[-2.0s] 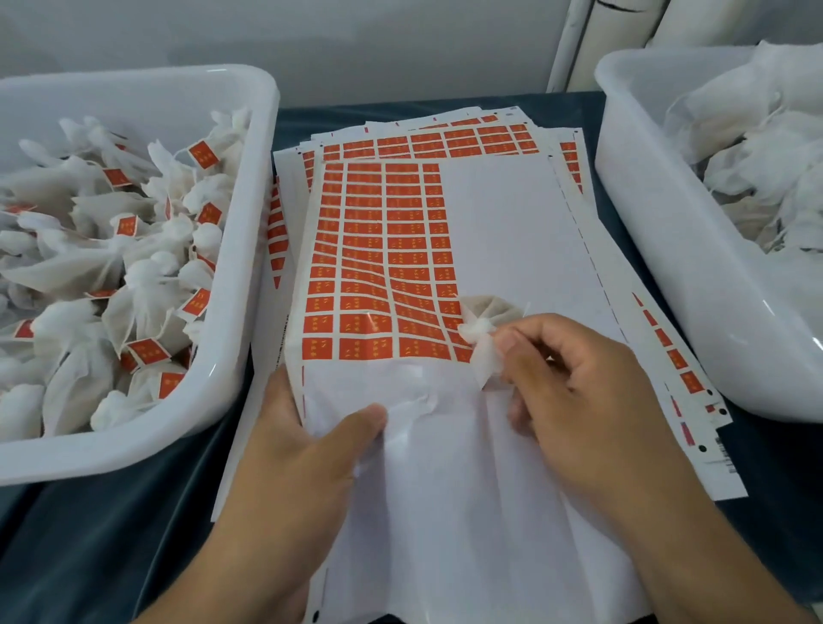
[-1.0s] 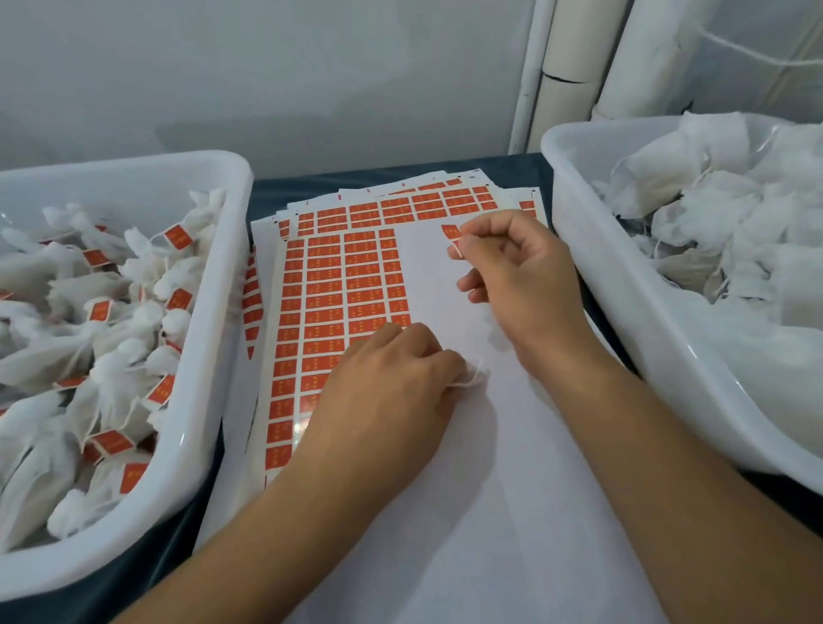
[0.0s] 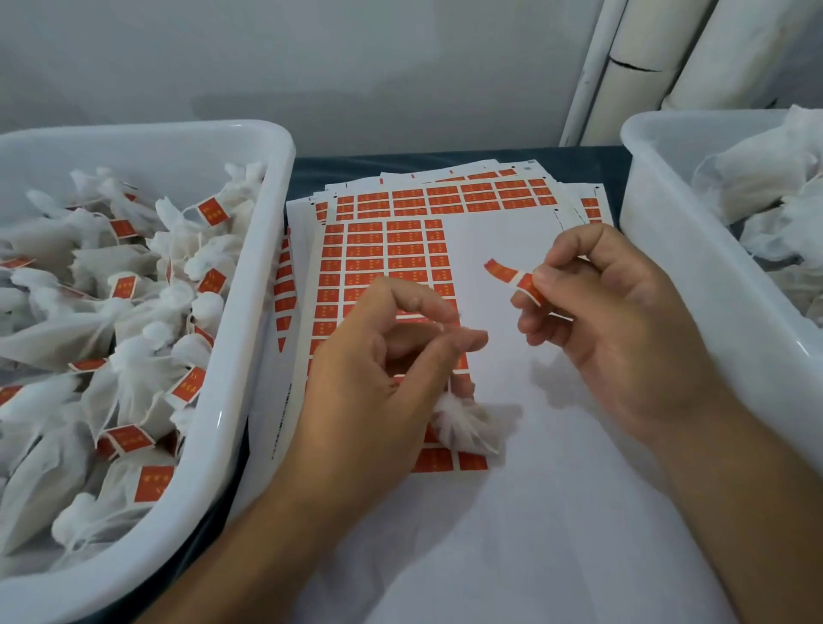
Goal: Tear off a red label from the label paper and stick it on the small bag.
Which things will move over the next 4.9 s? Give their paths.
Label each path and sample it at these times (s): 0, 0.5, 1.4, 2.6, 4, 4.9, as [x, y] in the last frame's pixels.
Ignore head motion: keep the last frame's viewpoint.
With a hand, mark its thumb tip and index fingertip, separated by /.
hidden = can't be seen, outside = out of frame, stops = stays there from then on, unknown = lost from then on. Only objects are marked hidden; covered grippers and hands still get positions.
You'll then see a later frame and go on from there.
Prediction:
small white drawstring bag: [463, 423] [469, 445] [471, 444] [429, 382] [397, 364] [466, 345]
red label: [517, 279] [465, 355] [442, 343] [490, 319] [466, 329] [528, 294]
left hand: [468, 332]/[456, 327] [472, 368]/[510, 306] [463, 338]/[474, 260] [493, 358]/[478, 257] [459, 316]/[457, 345] [494, 349]/[499, 326]
right hand: [540, 271]/[539, 264] [491, 346]/[511, 331] [458, 344]/[478, 314] [500, 292]/[494, 293] [483, 320]/[457, 293] [530, 262]/[509, 256]

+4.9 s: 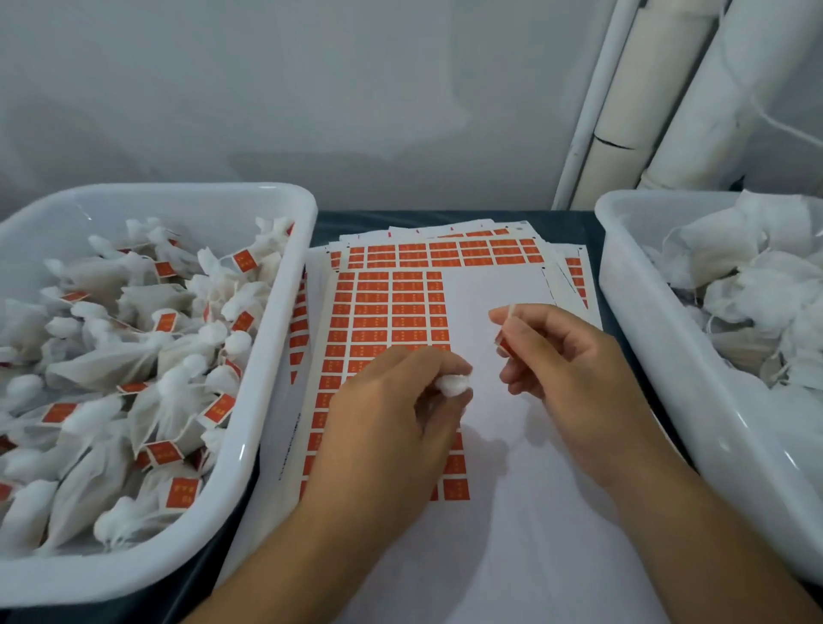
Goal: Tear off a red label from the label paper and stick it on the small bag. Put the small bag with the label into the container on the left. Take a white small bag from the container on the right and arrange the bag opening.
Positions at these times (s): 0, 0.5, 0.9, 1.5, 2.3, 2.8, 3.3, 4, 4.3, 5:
small white drawstring bag: [450, 386] [239, 329] hidden hidden hidden hidden hidden hidden hidden hidden
red label: [505, 345] [295, 398] hidden hidden hidden hidden hidden hidden hidden hidden
small white drawstring bag: hidden hidden hidden hidden hidden hidden [657, 220] [702, 257] [698, 279] [718, 276]
left hand: [475, 391]/[479, 371] [284, 326]/[277, 322] unknown
right hand: [507, 319]/[490, 312] [468, 374]/[451, 319] [484, 345]/[470, 325] [527, 257]/[526, 249] [664, 293]/[648, 277] [625, 213]/[628, 245] [690, 190]/[676, 192] [693, 207]/[716, 192] [708, 282]/[712, 256] [778, 260]/[769, 281]

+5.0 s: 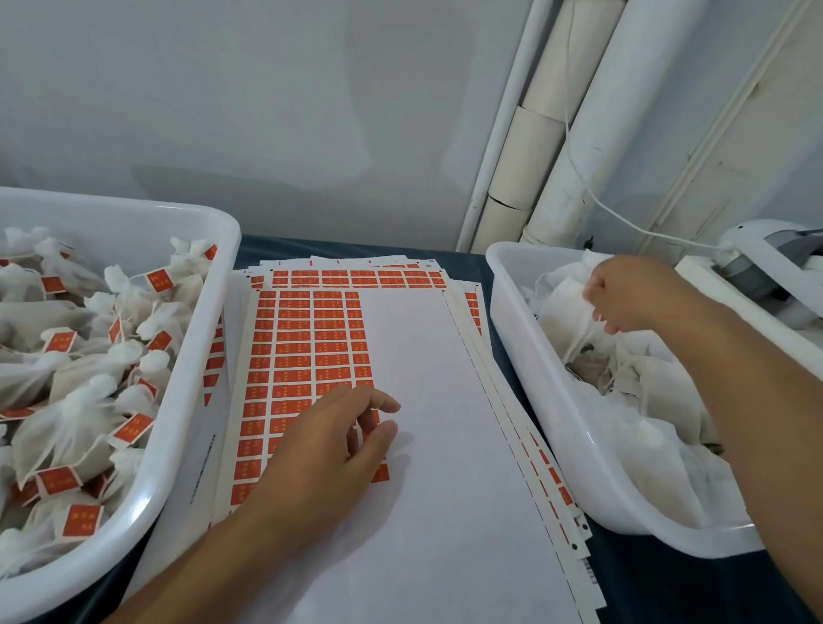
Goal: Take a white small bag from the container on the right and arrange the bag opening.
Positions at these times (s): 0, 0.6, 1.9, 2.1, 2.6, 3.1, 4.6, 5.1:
small white drawstring bag: [568, 313] [567, 268] [338, 403] [349, 410] [350, 408] [365, 413] [336, 379] [341, 399]
left hand: [394, 421]/[399, 413] [392, 409]/[393, 392] [360, 361]/[356, 353] [404, 421]/[372, 400] [388, 405]/[366, 396] [390, 407]/[366, 364] [381, 407]/[369, 432] [373, 405]/[394, 426]
right hand: [603, 302]/[599, 317] [560, 197]/[584, 242] [389, 356]/[384, 383] [407, 347]/[418, 366] [411, 328]/[403, 342] [418, 329]/[408, 347] [392, 353]/[387, 376] [346, 403]/[342, 415]

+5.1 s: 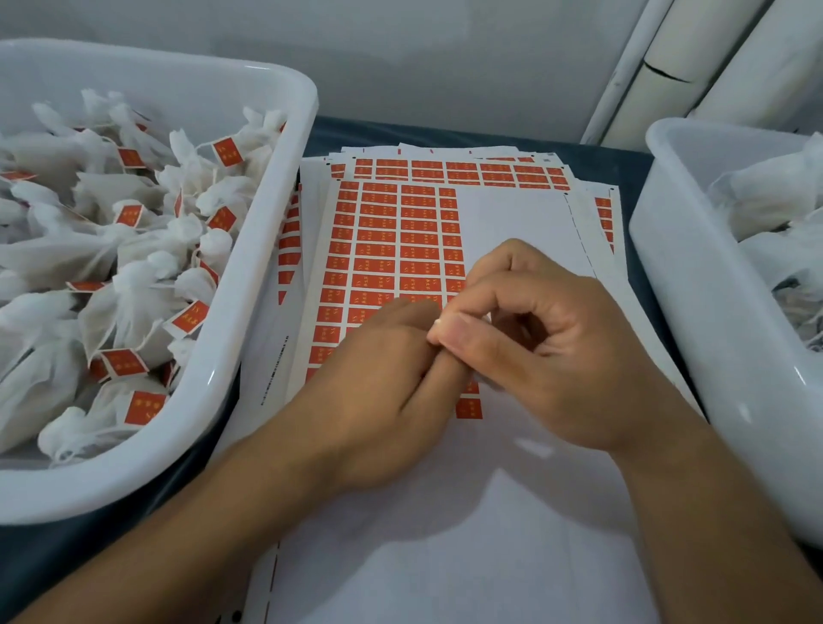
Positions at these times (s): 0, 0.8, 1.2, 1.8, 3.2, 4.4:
small white drawstring bag: [434, 311] [441, 354] [420, 333] [448, 318] [475, 328] [454, 319]
left hand: [476, 324]/[498, 355] [429, 304]/[465, 339] [413, 273]/[427, 293] [438, 264]/[470, 299] [470, 282]/[467, 291] [440, 272]/[477, 298]
right hand: [441, 316]/[435, 331] [435, 335]/[445, 320] [425, 335]/[409, 290] [449, 285]/[445, 283] [495, 265]/[445, 286] [480, 262]/[437, 279]

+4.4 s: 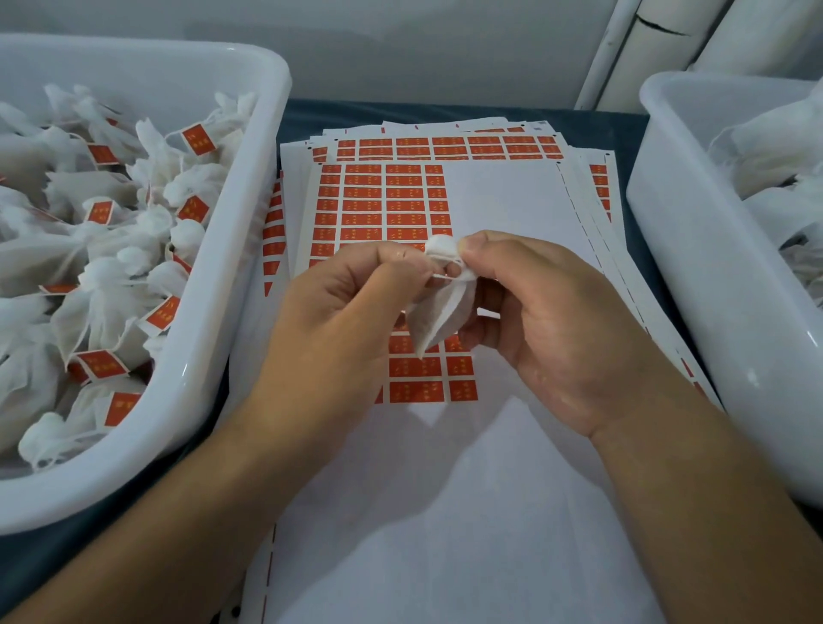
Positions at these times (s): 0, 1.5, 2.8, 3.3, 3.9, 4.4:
small white drawstring bag: [440, 299] [439, 292] [441, 287] [426, 258] [433, 254] [438, 251]
left hand: [419, 249]/[461, 275] [408, 247]/[388, 233] [441, 258]/[440, 241] [442, 273]/[432, 271] [414, 258]/[432, 284] [420, 265]/[433, 286]
right hand: [465, 237]/[422, 259] [466, 228]/[434, 272] [453, 234]/[441, 257] [440, 252]/[448, 254] [447, 249]/[436, 211] [437, 257]/[433, 221]

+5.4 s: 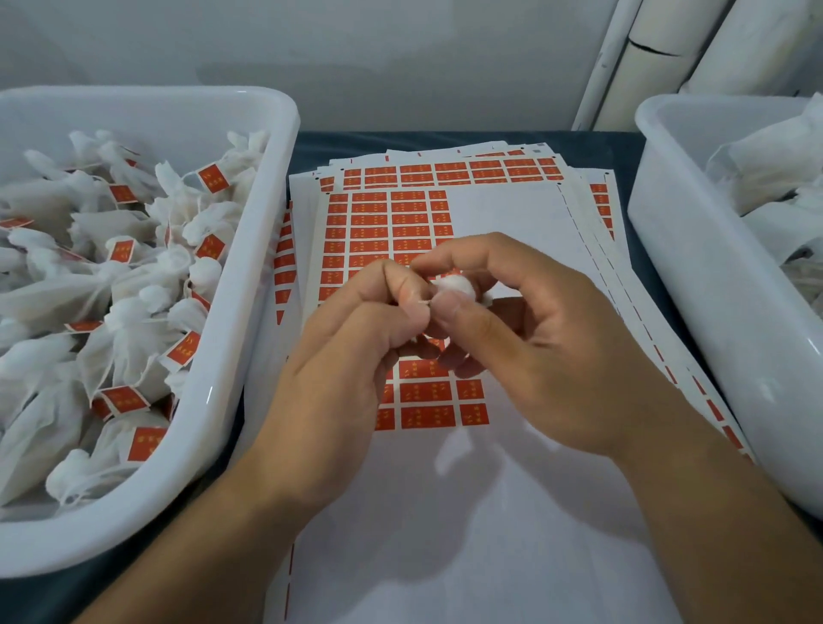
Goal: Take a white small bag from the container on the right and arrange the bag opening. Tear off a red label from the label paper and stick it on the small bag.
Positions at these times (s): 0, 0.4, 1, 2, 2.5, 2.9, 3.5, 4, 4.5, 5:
small white drawstring bag: [453, 291] [454, 280] [444, 301] [483, 308] [469, 322] [478, 328] stops
red label: hidden hidden hidden [304, 456] [304, 456] [304, 456] [324, 461] [318, 465] [325, 457] [425, 305]
sheet of red labels: [495, 383] [495, 383] [495, 383] [495, 383] [495, 383] [507, 378] [506, 374] [507, 375] [512, 370] [522, 382]
left hand: [411, 305]/[440, 326] [381, 299]/[399, 318] [356, 275]/[368, 291] [368, 487]/[347, 405] [367, 561]/[310, 390] [315, 424]/[313, 382] [326, 437]/[347, 446] [324, 428]/[356, 433] [321, 433]/[337, 422] [350, 475]/[342, 428]
right hand: [436, 290]/[416, 263] [438, 275]/[446, 263] [427, 340]/[426, 288] [468, 286]/[490, 254] [467, 294]/[499, 234] [320, 460]/[337, 373] [322, 466]/[338, 404] [324, 471]/[336, 415] [346, 429]/[359, 420] [475, 275]/[449, 295]

